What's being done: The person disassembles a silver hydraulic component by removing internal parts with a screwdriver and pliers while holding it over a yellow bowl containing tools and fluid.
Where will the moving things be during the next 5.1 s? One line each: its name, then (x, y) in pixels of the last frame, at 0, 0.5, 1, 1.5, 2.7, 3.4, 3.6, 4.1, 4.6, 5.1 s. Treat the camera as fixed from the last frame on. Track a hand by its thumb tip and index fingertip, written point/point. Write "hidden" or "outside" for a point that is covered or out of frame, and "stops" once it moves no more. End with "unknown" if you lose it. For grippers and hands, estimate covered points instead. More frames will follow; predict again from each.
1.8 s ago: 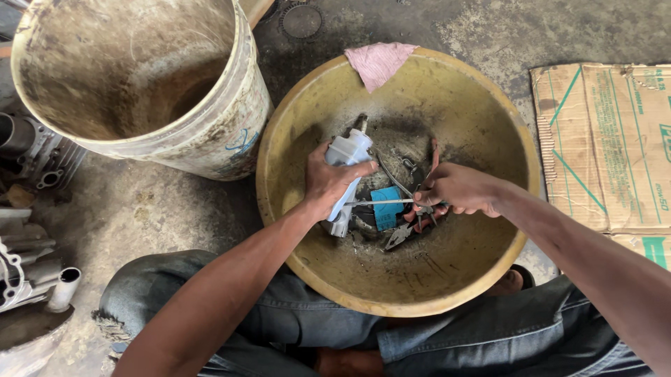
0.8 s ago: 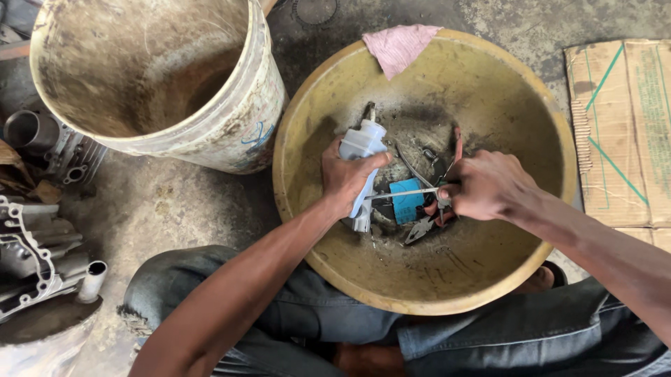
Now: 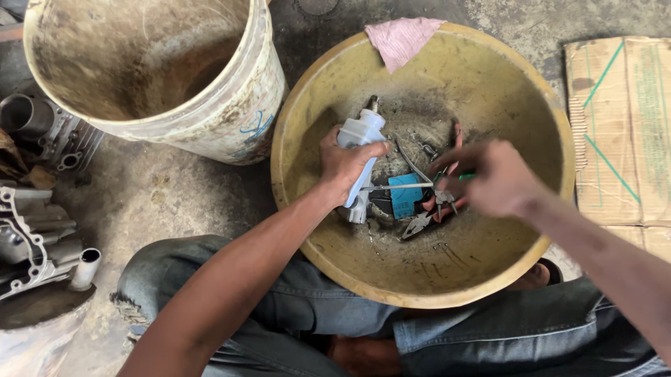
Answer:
green-handled screwdriver: (433, 184) (436, 188) (432, 186) (431, 184) (437, 178) (437, 182) (436, 181) (438, 177) (435, 168) (433, 164)
right hand: (440, 188)/(433, 172) (436, 179)/(429, 201) (437, 181)/(444, 188) (438, 204)/(444, 196) (442, 172)/(433, 172) (446, 185)/(463, 190) (430, 198)/(464, 192) (429, 202)/(467, 188) (462, 188)/(473, 171) (464, 176)/(475, 162)

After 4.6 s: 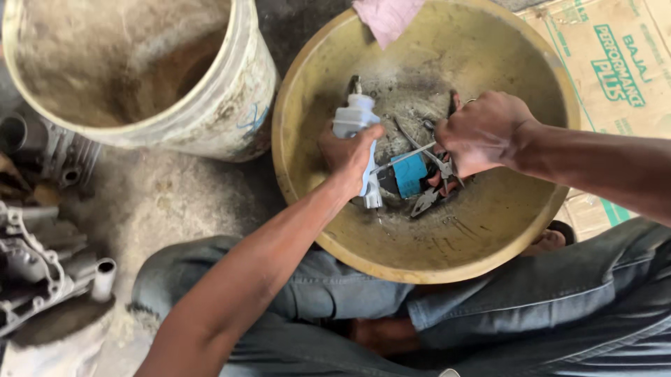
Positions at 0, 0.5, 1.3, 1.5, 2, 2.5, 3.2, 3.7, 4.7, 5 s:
silver brake master cylinder with white plastic reservoir: (362, 146) (360, 147) (379, 151) (379, 152) (379, 152) (376, 153) (378, 154) (367, 151) (377, 150) (377, 150)
green-handled screwdriver: (436, 143) (434, 139) (442, 112) (442, 118) (447, 126) (446, 127) (442, 131) (438, 113) (457, 103) (447, 107)
left hand: (379, 129)/(359, 121) (377, 131)/(359, 125) (384, 121)/(373, 127) (387, 123)/(379, 128) (387, 125)/(373, 126) (389, 129)/(389, 131) (379, 135)/(388, 140) (361, 123)/(370, 126) (362, 128)/(372, 130) (366, 130)/(376, 129)
right hand: (466, 160)/(476, 141) (466, 147)/(477, 132) (495, 26)/(478, 48) (502, 37)/(479, 62) (510, 56)/(491, 81) (492, 54)/(494, 87) (494, 52)/(490, 89) (506, 17)/(479, 51) (532, 27)/(514, 49) (516, 29)/(498, 54)

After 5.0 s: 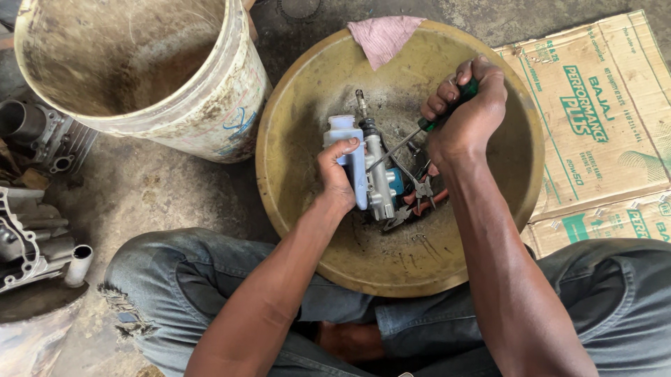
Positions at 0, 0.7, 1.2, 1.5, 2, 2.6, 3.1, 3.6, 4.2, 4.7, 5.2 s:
silver brake master cylinder with white plastic reservoir: (360, 162) (361, 163) (362, 165) (361, 166) (361, 166) (371, 171) (357, 159) (355, 159) (354, 159) (348, 156) (349, 151)
green-handled screwdriver: (423, 127) (407, 130) (402, 142) (407, 138) (409, 136) (402, 141) (404, 130) (406, 122) (398, 115) (422, 135) (430, 154)
left hand: (350, 142)/(361, 143) (353, 141)/(360, 140) (356, 145)/(364, 146) (357, 145)/(365, 147) (352, 146)/(364, 147) (361, 145)/(373, 145) (351, 138)/(361, 135) (349, 135)/(359, 138) (349, 135)/(352, 134) (358, 139)/(348, 132) (369, 147)/(348, 126)
right hand: (485, 63)/(469, 83) (445, 64)/(433, 81) (463, 69)/(440, 89) (468, 70)/(446, 86) (462, 70)/(447, 97) (437, 70)/(442, 102) (456, 67)/(441, 88) (458, 51)/(444, 79) (396, 86)/(426, 53) (439, 104)/(454, 125) (438, 154)/(448, 160)

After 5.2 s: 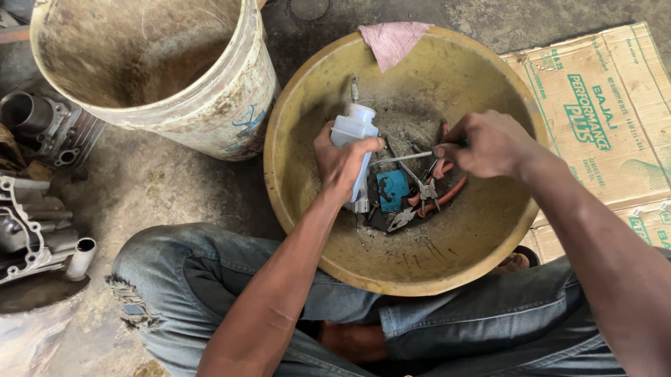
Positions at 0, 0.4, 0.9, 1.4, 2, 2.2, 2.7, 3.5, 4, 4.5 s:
silver brake master cylinder with white plastic reservoir: (355, 148) (355, 145) (352, 142) (347, 138) (345, 137) (345, 139) (344, 139) (350, 143) (344, 145) (345, 147)
green-handled screwdriver: (435, 153) (436, 156) (432, 157) (431, 151) (429, 156) (430, 152) (426, 149) (428, 157) stops
left hand: (376, 144)/(354, 123) (376, 143)/(358, 121) (375, 140)/(356, 118) (370, 136)/(352, 115) (366, 133)/(349, 115) (365, 132)/(349, 116) (365, 132)/(350, 115) (369, 135)/(356, 120) (360, 135)/(349, 127) (363, 136)/(353, 124)
right hand: (443, 152)/(453, 159) (436, 144)/(435, 151) (441, 151)/(428, 147) (436, 149)/(433, 138) (429, 150)/(435, 157) (427, 158)/(436, 150) (430, 161)/(431, 144) (425, 153)/(437, 168) (419, 160)/(430, 169) (420, 153)/(429, 158)

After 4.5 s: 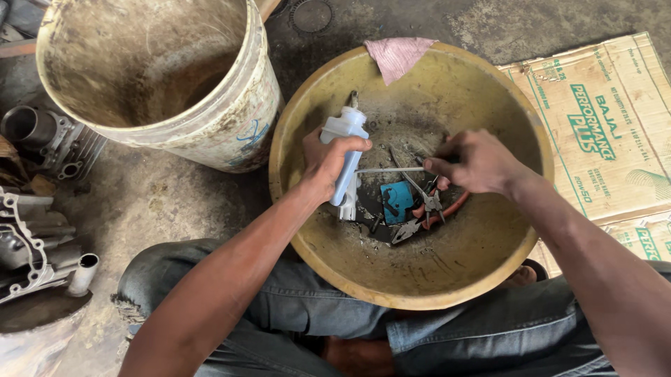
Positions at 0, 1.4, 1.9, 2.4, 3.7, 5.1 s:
silver brake master cylinder with white plastic reservoir: (347, 157) (345, 154) (346, 153) (345, 150) (365, 161) (373, 175)
green-handled screwdriver: (428, 169) (432, 156) (437, 147) (463, 129) (435, 134) (435, 134)
left hand: (365, 147)/(354, 134) (360, 141)/(350, 131) (360, 140)/(351, 132) (356, 138)/(353, 129) (359, 145)/(370, 123) (368, 192)/(376, 152)
right hand: (422, 163)/(431, 168) (444, 155)/(433, 145) (437, 159)/(427, 131) (479, 134)/(464, 120) (385, 157)/(384, 148) (379, 154)/(390, 140)

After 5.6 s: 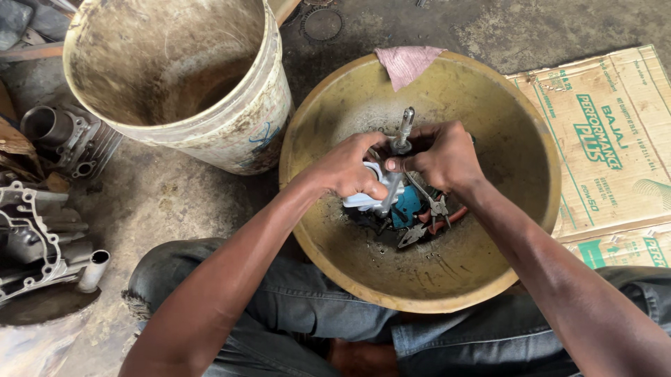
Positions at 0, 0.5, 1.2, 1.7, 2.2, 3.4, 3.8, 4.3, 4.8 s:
silver brake master cylinder with white plastic reservoir: (382, 178) (380, 176) (378, 185) (378, 185) (382, 183) (382, 182) (385, 181) (376, 186) (370, 190)
left hand: (376, 199)/(385, 154) (380, 194)/(384, 156) (379, 185)/(377, 163) (377, 174)/(374, 160) (388, 175)/(387, 151) (385, 155)/(383, 142) (388, 153)/(387, 147) (382, 176)/(396, 162) (390, 154)/(397, 151)
right hand: (392, 169)/(401, 148) (394, 156)/(398, 146) (402, 165)/(396, 151) (391, 156)/(395, 153) (394, 170)/(397, 151) (401, 152)/(404, 141) (405, 148)/(407, 128) (417, 166)/(406, 134) (383, 195)/(390, 174)

